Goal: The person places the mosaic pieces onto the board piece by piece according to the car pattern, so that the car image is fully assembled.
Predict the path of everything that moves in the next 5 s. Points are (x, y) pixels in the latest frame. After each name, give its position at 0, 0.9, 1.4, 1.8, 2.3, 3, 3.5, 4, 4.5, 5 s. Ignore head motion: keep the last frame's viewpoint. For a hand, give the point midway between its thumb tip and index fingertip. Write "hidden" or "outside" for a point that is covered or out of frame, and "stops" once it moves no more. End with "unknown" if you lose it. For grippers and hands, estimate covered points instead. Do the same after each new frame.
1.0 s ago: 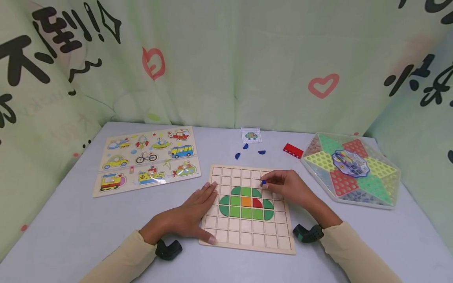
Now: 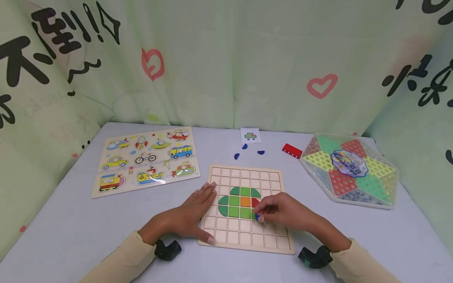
blue semicircle mosaic piece: (257, 217) (254, 226) (255, 227) stops
right hand: (261, 215) (258, 224) (259, 225) (260, 225) (262, 206) (272, 169) (272, 154) (267, 150) stops

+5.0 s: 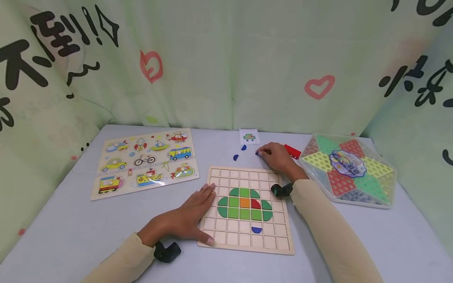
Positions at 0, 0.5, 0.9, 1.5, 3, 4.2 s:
blue semicircle mosaic piece: (258, 153) (257, 154) (260, 156) (261, 160) (256, 214) (254, 225)
right hand: (263, 153) (262, 154) (265, 155) (266, 158) (261, 212) (259, 223)

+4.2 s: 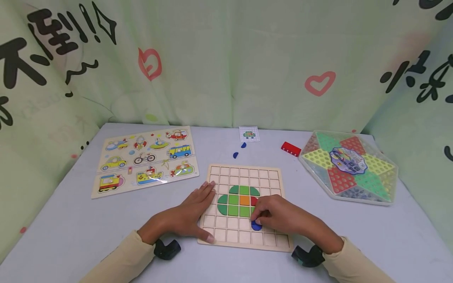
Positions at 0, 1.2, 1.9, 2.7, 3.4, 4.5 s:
right hand: (258, 220) (257, 209) (250, 168) (242, 151) (239, 156) (243, 154)

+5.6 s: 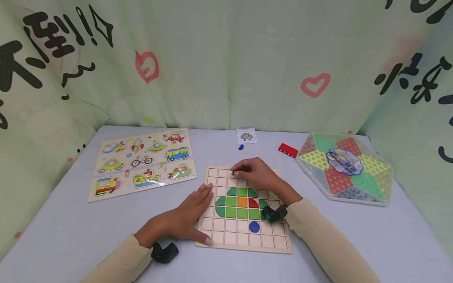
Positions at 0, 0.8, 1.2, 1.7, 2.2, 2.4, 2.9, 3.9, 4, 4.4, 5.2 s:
blue semicircle mosaic piece: (233, 173) (234, 190) (231, 206) (230, 222) (228, 225) stops
right hand: (239, 171) (239, 189) (236, 203) (235, 219) (233, 222) (234, 221) (233, 216) (247, 164) (248, 160) (250, 149) (247, 146)

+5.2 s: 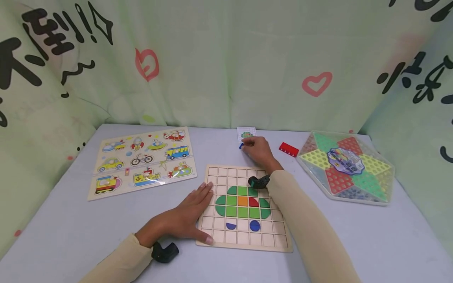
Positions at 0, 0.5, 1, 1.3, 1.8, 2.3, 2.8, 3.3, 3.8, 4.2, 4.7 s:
blue semicircle mosaic piece: (241, 146) (241, 146) (241, 147) (243, 147) (239, 150) (238, 160) (234, 178) (231, 196) (231, 215) (231, 221) (231, 221)
right hand: (248, 145) (246, 146) (247, 145) (249, 145) (245, 150) (243, 160) (238, 177) (237, 196) (236, 213) (236, 218) (236, 217)

